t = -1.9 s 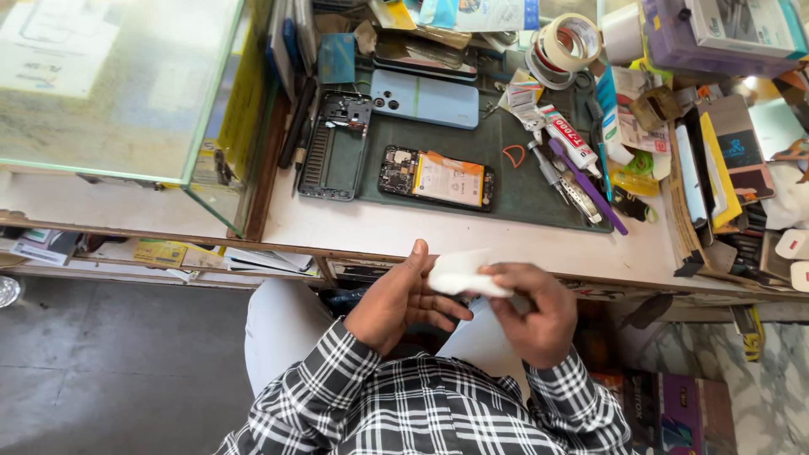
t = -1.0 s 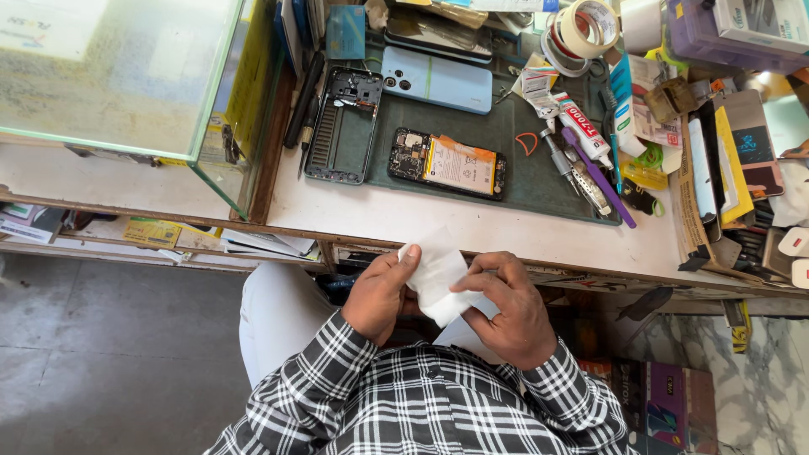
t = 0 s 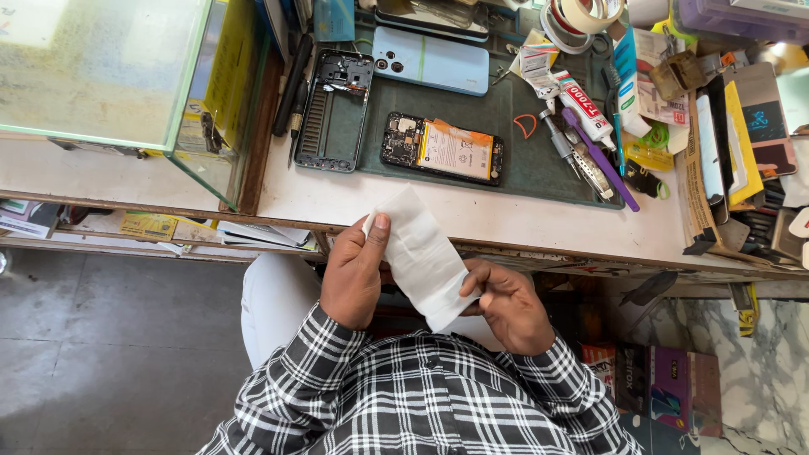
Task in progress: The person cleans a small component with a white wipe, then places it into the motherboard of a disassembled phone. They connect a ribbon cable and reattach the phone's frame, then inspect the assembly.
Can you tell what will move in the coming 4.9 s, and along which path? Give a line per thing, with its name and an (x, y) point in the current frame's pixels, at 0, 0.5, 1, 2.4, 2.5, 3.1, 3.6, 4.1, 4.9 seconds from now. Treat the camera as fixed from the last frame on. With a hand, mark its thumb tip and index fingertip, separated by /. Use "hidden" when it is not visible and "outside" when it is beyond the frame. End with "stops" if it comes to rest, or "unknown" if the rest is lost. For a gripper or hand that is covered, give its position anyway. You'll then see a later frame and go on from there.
white wipe: (421, 259) outside outside outside outside outside outside outside outside
left hand: (377, 216)/(407, 219) outside outside outside outside outside outside outside outside
right hand: (475, 296)/(466, 290) outside outside outside outside outside outside outside outside

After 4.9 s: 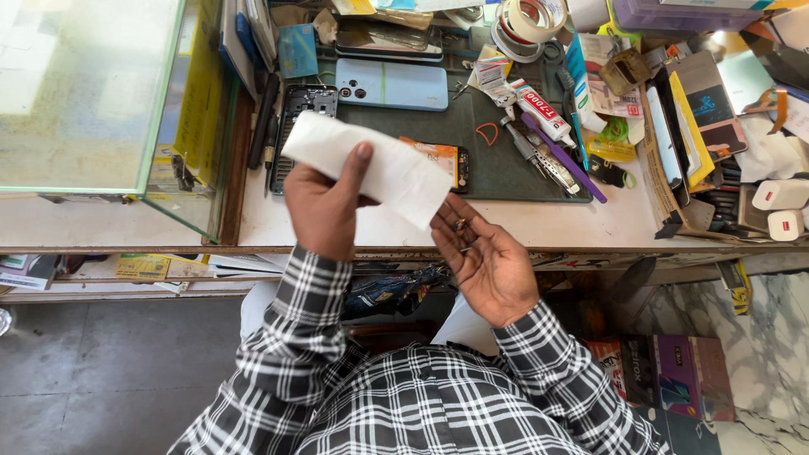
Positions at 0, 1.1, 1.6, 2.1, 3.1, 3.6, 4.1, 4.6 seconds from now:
white wipe: (373, 167) (416, 237) (473, 300) (503, 339) (455, 280) (509, 272) (479, 303) (554, 155)
small camera module with orange flex: (463, 227) (508, 227) stops
small dark ribbon cable part: (465, 246) (495, 211) stops
left hand: (364, 148)/(369, 151) (435, 234)/(431, 227) (488, 296)/(486, 285) (499, 352)/(519, 283) (449, 305)/(447, 314) (396, 297)/(392, 289) (393, 319)/(382, 299) (389, 298)/(379, 285)
right hand: (480, 218)/(448, 200) (603, 206)/(610, 172) (534, 312)/(521, 288) (548, 332)/(530, 293) (512, 264)/(508, 259) (574, 264)/(573, 263) (532, 271)/(533, 274) (623, 178)/(627, 173)

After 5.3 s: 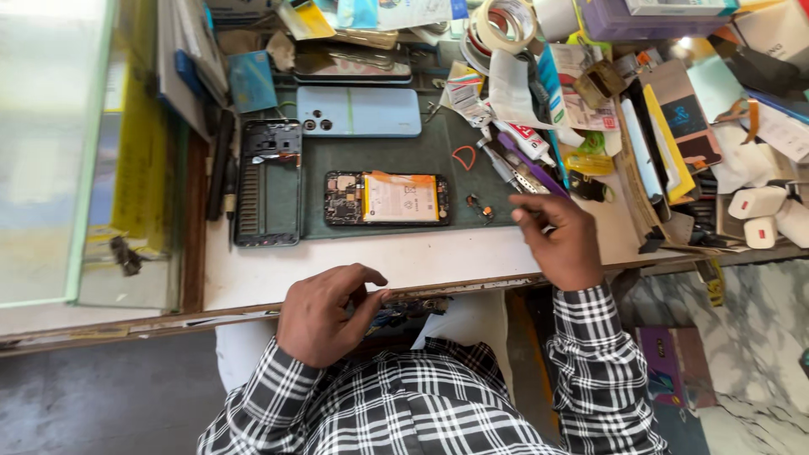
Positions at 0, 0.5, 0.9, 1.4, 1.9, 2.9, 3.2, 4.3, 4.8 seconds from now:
small camera module with orange flex: (487, 211) (488, 213) (424, 247) (388, 247) (384, 250) (382, 246) (383, 245) (390, 238) (406, 236)
left hand: (386, 294)/(376, 284) (385, 290)/(376, 281) (392, 276)/(390, 264) (377, 251)/(379, 242) (369, 252)/(373, 242) (369, 249)/(368, 242) (370, 249)/(367, 243) (385, 236)/(380, 235) (402, 234)/(395, 235)
right hand: (516, 213)/(516, 198) (493, 214)/(494, 203) (435, 256)/(433, 246) (400, 258)/(394, 248) (392, 258)/(388, 240) (389, 253)/(385, 238) (391, 252)/(384, 238) (492, 181)/(477, 168) (511, 185)/(509, 176)

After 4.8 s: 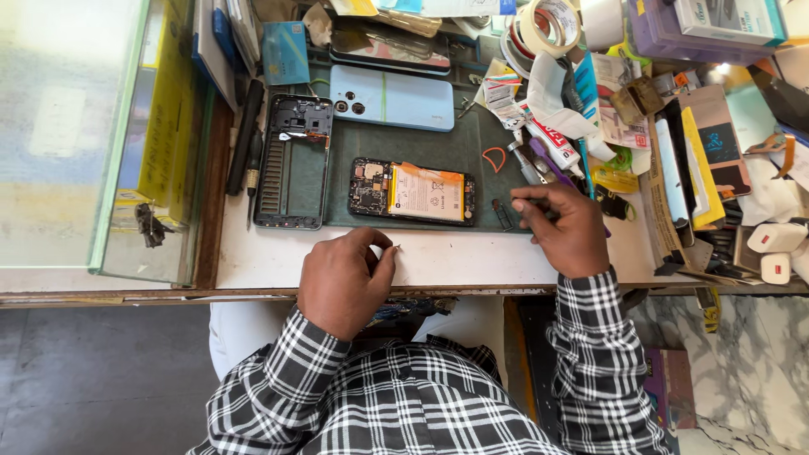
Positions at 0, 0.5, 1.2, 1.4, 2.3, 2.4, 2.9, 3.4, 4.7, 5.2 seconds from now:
small camera module with orange flex: (397, 248) (399, 221) stops
small black camera module: (516, 202) (491, 237) (434, 252) (427, 249) (416, 244) stops
left hand: (393, 249)/(384, 248) (395, 246)/(389, 238) (415, 259)/(412, 253) (415, 252)/(414, 249) (407, 248)/(402, 243) stops
right hand: (516, 205)/(515, 194) (504, 239)/(496, 229) (449, 254)/(442, 245) (445, 252)/(437, 243) (429, 253)/(422, 238) (427, 252)/(420, 238) (424, 250)/(418, 236) stops

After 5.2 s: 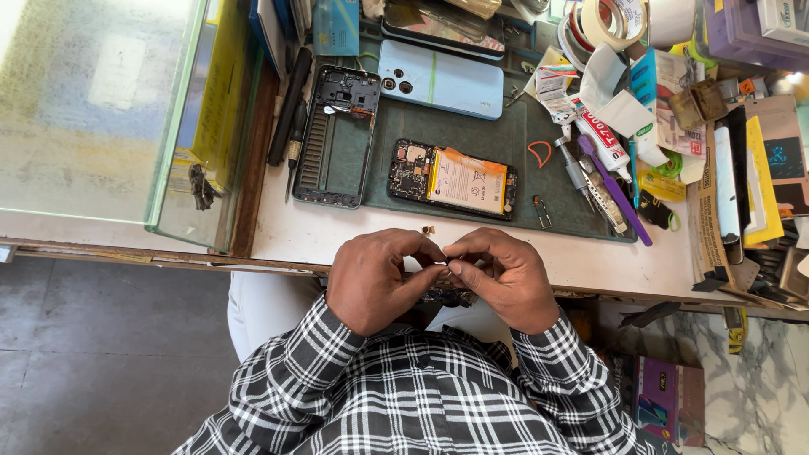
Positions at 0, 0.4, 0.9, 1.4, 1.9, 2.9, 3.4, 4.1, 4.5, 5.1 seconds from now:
small camera module with orange flex: (427, 230) (427, 230) (427, 230) (427, 230) (427, 230) (427, 230) hidden hidden (435, 235) (440, 244)
small black camera module: (447, 262) (449, 261) (458, 266) (463, 260) (467, 254) (471, 244) hidden hidden hidden (484, 240)
left hand: (440, 270)/(434, 260) (441, 269)/(447, 255) (451, 275)/(446, 262) (457, 277)/(453, 263) (443, 261)/(441, 239) (426, 231)/(425, 223) (426, 236)/(433, 226) (439, 242)/(441, 224) (437, 241)/(438, 222) (434, 248)/(439, 231)
right hand: (456, 267)/(450, 252) (459, 265)/(464, 251) (466, 272)/(459, 259) (470, 271)/(464, 263) (475, 260)/(472, 252) (461, 253)/(467, 234) (442, 240)/(450, 231) (451, 240)/(458, 230) (445, 254)/(449, 239) (499, 256)/(501, 240)

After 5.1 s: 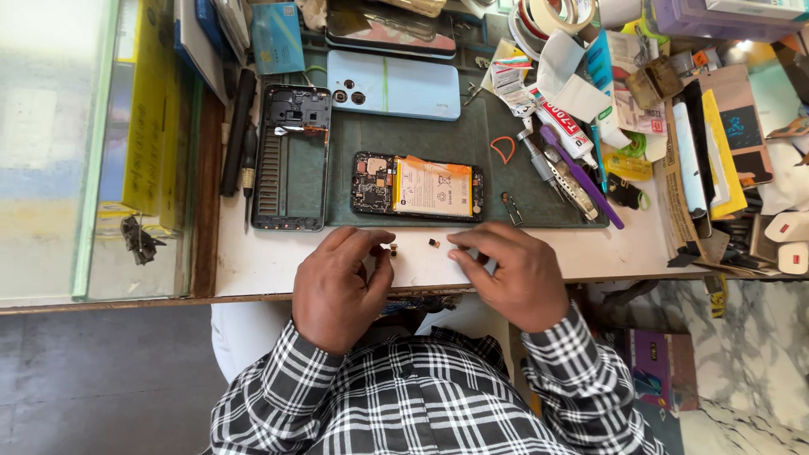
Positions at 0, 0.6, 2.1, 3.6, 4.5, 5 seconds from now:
small camera module with orange flex: (392, 249) (392, 249) (379, 182) (368, 164) stops
right hand: (455, 255)/(455, 238) (454, 244)/(449, 232) (388, 189)/(383, 174) (389, 172)/(376, 161) stops

